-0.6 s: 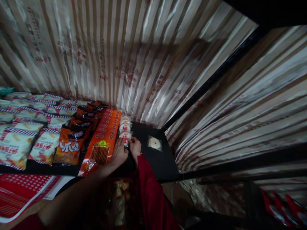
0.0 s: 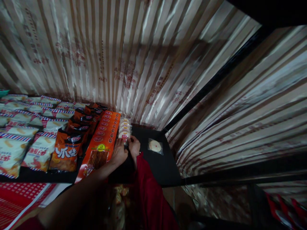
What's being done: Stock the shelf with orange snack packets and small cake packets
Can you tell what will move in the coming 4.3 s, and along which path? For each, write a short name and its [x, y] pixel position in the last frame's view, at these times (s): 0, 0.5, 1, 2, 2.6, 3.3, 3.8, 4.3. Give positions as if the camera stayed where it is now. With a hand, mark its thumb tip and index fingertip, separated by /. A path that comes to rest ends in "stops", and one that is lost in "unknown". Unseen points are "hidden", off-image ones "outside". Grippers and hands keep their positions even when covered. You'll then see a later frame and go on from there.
small white cake packet with red label: hidden hidden hidden hidden hidden [120, 206] [119, 212] [118, 220]
left hand: [124, 150]/[123, 140] [124, 149]/[124, 139] [125, 150]/[126, 141] [128, 208]/[135, 200] [110, 228]/[117, 212] [106, 218]/[111, 202] [105, 218]/[114, 204] [110, 223]/[115, 214]
right hand: [129, 138]/[128, 137] [129, 137]/[128, 137] [130, 140]/[131, 138] [133, 197]/[129, 187] unknown

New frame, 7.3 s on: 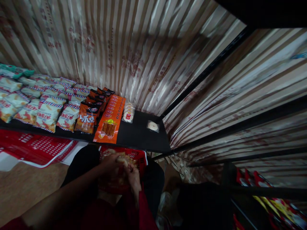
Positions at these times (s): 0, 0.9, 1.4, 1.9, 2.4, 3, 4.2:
small white cake packet with red label: [123, 161] [127, 149] [129, 139] [129, 132] [129, 129] [129, 124] [128, 120]
left hand: [120, 164]/[121, 159] [121, 145]/[123, 146] [122, 137]/[125, 133] [122, 132]/[124, 127] [124, 131]/[125, 127] [124, 128]/[126, 124] [126, 125]/[127, 119]
right hand: [124, 166]/[123, 163] [130, 151]/[131, 149] [132, 140]/[133, 139] [132, 133]/[133, 134] [132, 129]/[132, 129] [131, 125]/[132, 124] [132, 120]/[133, 119]

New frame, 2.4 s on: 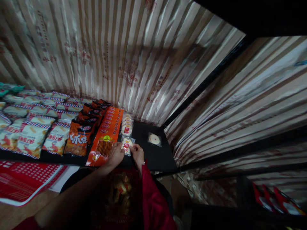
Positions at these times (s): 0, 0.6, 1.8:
small white cake packet with red label: [127, 146] [127, 140] [126, 135]
left hand: [121, 149]/[122, 144] [122, 145]/[123, 140] [124, 141]/[125, 134]
right hand: [130, 146]/[131, 146] [130, 140]/[130, 139] [131, 134]/[131, 133]

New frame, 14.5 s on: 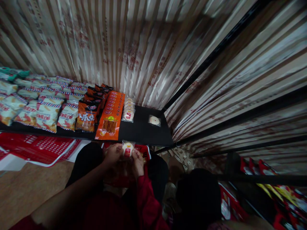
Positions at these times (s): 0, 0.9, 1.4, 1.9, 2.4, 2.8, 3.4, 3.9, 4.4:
small white cake packet with red label: [128, 150] [129, 137] [129, 130] [129, 125] [129, 122] [129, 121] stops
left hand: [122, 150]/[123, 148] [122, 136]/[125, 133] [124, 130]/[126, 126] [125, 127]/[127, 121] [127, 124]/[126, 117] [127, 125]/[128, 117] [128, 127]/[130, 119] [129, 129]/[129, 121] [128, 129]/[132, 123]
right hand: [133, 151]/[133, 150] [134, 137]/[135, 137] [134, 130]/[135, 130] [134, 125]/[134, 125] [134, 122]/[134, 122] [134, 120]/[133, 121] [134, 119]/[133, 119] [134, 119]/[133, 119] [134, 122]/[135, 120]

